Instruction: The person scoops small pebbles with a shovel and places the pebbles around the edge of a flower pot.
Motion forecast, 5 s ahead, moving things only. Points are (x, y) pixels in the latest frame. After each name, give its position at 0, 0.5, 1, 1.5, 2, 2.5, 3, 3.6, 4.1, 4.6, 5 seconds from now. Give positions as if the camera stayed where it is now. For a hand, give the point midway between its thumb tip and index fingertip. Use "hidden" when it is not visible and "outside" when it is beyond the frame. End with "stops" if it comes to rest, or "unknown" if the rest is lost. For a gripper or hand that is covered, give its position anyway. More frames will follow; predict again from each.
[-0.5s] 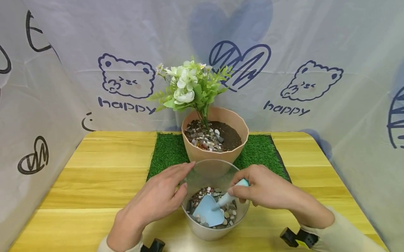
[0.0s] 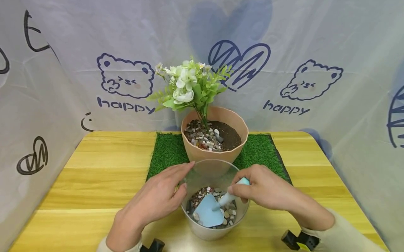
light blue small shovel: (217, 205) (221, 196) (223, 190) (226, 193) (216, 196) (215, 196) (217, 205) (223, 199) (233, 191) (248, 154) (250, 122)
large reddish-brown pebble: hidden hidden hidden hidden (200, 219) (200, 219) (200, 219) (198, 212) (204, 202) (218, 157) (223, 122)
right hand: (228, 189) (231, 182) (234, 184) (228, 180) (224, 185) (226, 185) (228, 188) (241, 179) (251, 173) (269, 142) (267, 114)

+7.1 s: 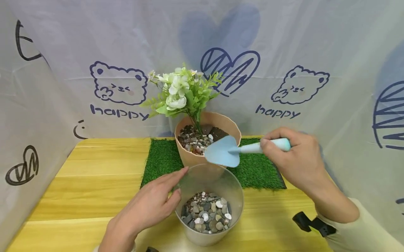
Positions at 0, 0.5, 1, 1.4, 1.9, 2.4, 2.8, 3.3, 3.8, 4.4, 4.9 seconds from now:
light blue small shovel: (239, 150) (221, 188) (214, 185) (213, 186) (213, 187) (211, 194) (216, 196) (214, 197) (216, 198) (214, 204) (212, 207)
right hand: (257, 140) (231, 183) (223, 191) (221, 190) (217, 188) (217, 189) (219, 184) (218, 187) (217, 184) (215, 186) (217, 188)

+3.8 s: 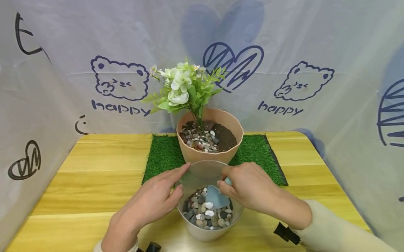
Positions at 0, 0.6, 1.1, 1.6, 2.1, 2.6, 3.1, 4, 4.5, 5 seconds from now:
light blue small shovel: (218, 195) (216, 201) (214, 203) (214, 205) (218, 202) (222, 200) (224, 200) (236, 182) (250, 134) (243, 125)
scoopful of gray pebbles: hidden hidden hidden (202, 221) (202, 220) (201, 218) (201, 213) (208, 191) (222, 132) (219, 123)
right hand: (219, 181) (217, 183) (220, 185) (223, 184) (231, 180) (237, 179) (241, 178) (255, 163) (268, 124) (258, 120)

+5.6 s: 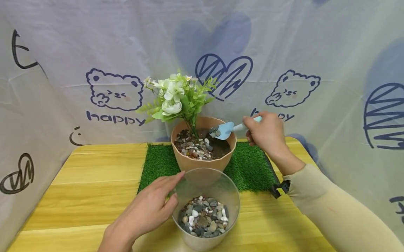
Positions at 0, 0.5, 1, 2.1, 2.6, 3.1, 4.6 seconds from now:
light blue small shovel: (232, 129) (229, 128) (230, 127) (213, 191) (207, 193) (206, 198) (213, 203)
right hand: (242, 123) (238, 122) (236, 122) (220, 185) (215, 189) (212, 191) (217, 189)

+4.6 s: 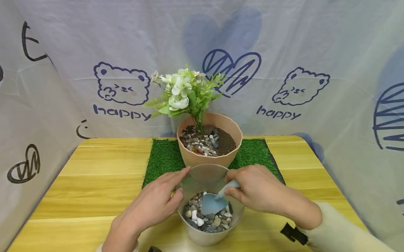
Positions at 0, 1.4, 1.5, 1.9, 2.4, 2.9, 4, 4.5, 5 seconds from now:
light blue small shovel: (218, 199) (219, 206) (219, 206) (220, 207) (217, 208) (215, 201) (217, 199) (230, 188) (247, 144)
scoopful of mixed-color pebbles: hidden (211, 221) (211, 221) (211, 222) (206, 224) (196, 218) (194, 216) (204, 204) (218, 146)
right hand: (222, 186) (220, 190) (221, 189) (222, 189) (225, 187) (228, 180) (234, 175) (247, 166) (265, 133)

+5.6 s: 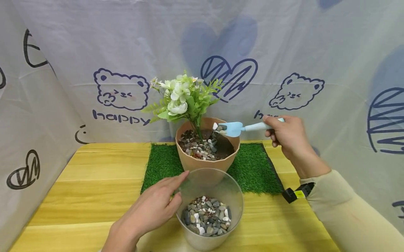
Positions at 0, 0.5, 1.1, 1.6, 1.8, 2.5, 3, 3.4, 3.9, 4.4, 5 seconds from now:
light blue small shovel: (244, 129) (242, 128) (239, 128) (237, 126) (236, 127) (232, 161) (219, 187) (215, 189) (215, 187) (213, 200) (206, 197)
scoopful of mixed-color pebbles: (220, 128) (222, 130) (221, 130) (216, 140) stops
right hand: (259, 121) (255, 122) (250, 122) (245, 122) (244, 123) (248, 149) (224, 179) (221, 186) (222, 186) (219, 191) (213, 189)

